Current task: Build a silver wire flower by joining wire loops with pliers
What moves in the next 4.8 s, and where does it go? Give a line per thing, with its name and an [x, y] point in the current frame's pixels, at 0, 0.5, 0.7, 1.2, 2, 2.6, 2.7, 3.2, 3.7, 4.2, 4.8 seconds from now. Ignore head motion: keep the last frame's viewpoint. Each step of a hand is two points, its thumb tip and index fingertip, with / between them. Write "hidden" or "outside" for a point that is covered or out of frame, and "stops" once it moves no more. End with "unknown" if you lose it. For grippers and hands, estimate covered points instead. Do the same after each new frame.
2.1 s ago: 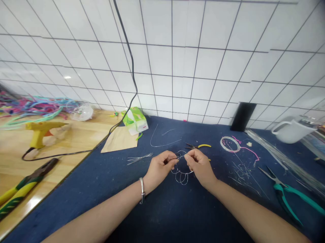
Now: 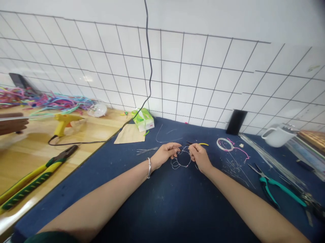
silver wire flower: [181, 158] [180, 158] [179, 159] [176, 152] [177, 152] [179, 151] [180, 152] [183, 157] stops
small curved wire loop: [197, 164] [197, 164] [197, 164] [197, 164] [192, 159] [190, 151] [190, 151] [191, 146] [193, 145] [188, 147] hidden
left hand: [178, 150]/[182, 146] [180, 151]/[182, 147] [180, 152]/[181, 150] [175, 146]/[176, 145] [176, 146]/[176, 142] [177, 147]/[178, 143] [177, 147]/[178, 144] [182, 153]/[183, 150] stops
right hand: [191, 147]/[190, 150] [191, 147]/[190, 151] [191, 146]/[190, 150] [202, 159]/[202, 159] [195, 158]/[192, 159] [191, 151]/[189, 152] [192, 149]/[189, 151] [193, 147]/[189, 147] [196, 145]/[193, 147] [191, 151]/[186, 153] [189, 150]/[186, 152]

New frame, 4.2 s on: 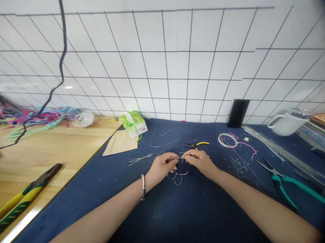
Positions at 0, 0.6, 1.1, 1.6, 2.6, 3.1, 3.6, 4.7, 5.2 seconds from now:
silver wire flower: [179, 168] [179, 167] [177, 167] [177, 167] [178, 158] [174, 160] [176, 161] [177, 167] [177, 167]
left hand: [179, 161]/[180, 159] [179, 160]/[180, 158] [178, 163]/[181, 158] [178, 161]/[181, 156] [171, 152]/[174, 152] [168, 149]/[172, 150] [172, 152]/[174, 154] [177, 158]/[178, 156] [176, 157]/[177, 157]

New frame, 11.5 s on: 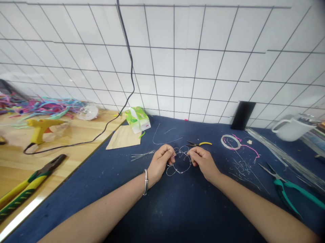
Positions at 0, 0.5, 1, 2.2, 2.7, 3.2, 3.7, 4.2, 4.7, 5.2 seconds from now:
silver wire flower: [180, 161] [180, 162] [176, 161] [177, 161] [181, 152] [184, 151] [184, 151] [183, 152] [183, 153] [184, 155]
left hand: [173, 149]/[175, 154] [173, 149]/[175, 153] [171, 147]/[173, 149] [173, 149]/[173, 151] [172, 147]/[174, 150] [173, 150]/[173, 149] [176, 151]/[174, 147] [177, 153]/[175, 149] [179, 155]/[177, 148] [178, 153]/[178, 150]
right hand: [192, 152]/[190, 156] [192, 152]/[191, 156] [188, 154]/[188, 158] [187, 155]/[188, 159] [193, 150]/[192, 153] [199, 150]/[192, 154] [195, 153]/[189, 157] [192, 155]/[190, 158] [193, 155]/[191, 152] [196, 151]/[194, 155]

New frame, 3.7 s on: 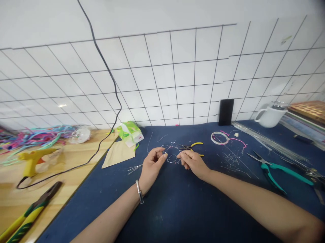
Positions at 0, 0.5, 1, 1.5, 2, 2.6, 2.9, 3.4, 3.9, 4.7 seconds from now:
silver wire flower: [173, 154] [172, 155] [173, 156] [174, 157] [173, 167] [169, 176] [169, 176] [170, 176] [169, 176] [171, 174]
left hand: [166, 155]/[164, 152] [166, 156]/[164, 153] [169, 158]/[167, 152] [168, 157]/[168, 154] [168, 158]/[170, 156] [173, 165]/[174, 166] [170, 160]/[173, 165] [172, 163]/[173, 166] stops
right hand: [183, 153]/[179, 158] [180, 156]/[179, 159] [182, 156]/[180, 153] [184, 151]/[183, 155] [183, 153]/[182, 158] [177, 161]/[177, 165] [177, 161]/[178, 164] [177, 161]/[178, 164] [177, 163]/[176, 164] [182, 153]/[183, 150]

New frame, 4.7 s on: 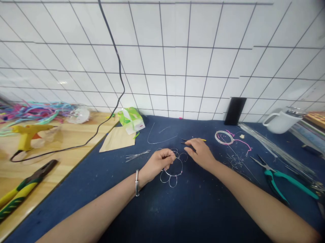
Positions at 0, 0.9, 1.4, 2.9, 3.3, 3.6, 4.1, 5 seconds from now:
silver wire flower: [172, 169] [169, 163] [167, 169] [166, 158] [163, 157] [162, 158] [161, 157] [164, 160]
small curved wire loop: [183, 157] [183, 157] [183, 157] [183, 157] [183, 157] [176, 152] [172, 151] [172, 156]
small yellow-handled pliers: [194, 142] [191, 148] [185, 157] [194, 142] [197, 143] stops
left hand: [175, 158]/[175, 160] [172, 151]/[173, 152] [172, 156]/[173, 157] [166, 147]/[167, 149] [165, 146]/[164, 149] [164, 147]/[166, 149] [161, 146]/[164, 148] [164, 147]/[168, 150]
right hand: [186, 149]/[186, 146] [192, 148]/[189, 146] [185, 158]/[182, 155] [192, 146]/[194, 141] [187, 152]/[187, 152] [177, 151]/[180, 148] [178, 149]/[177, 148] [175, 157]/[173, 158]

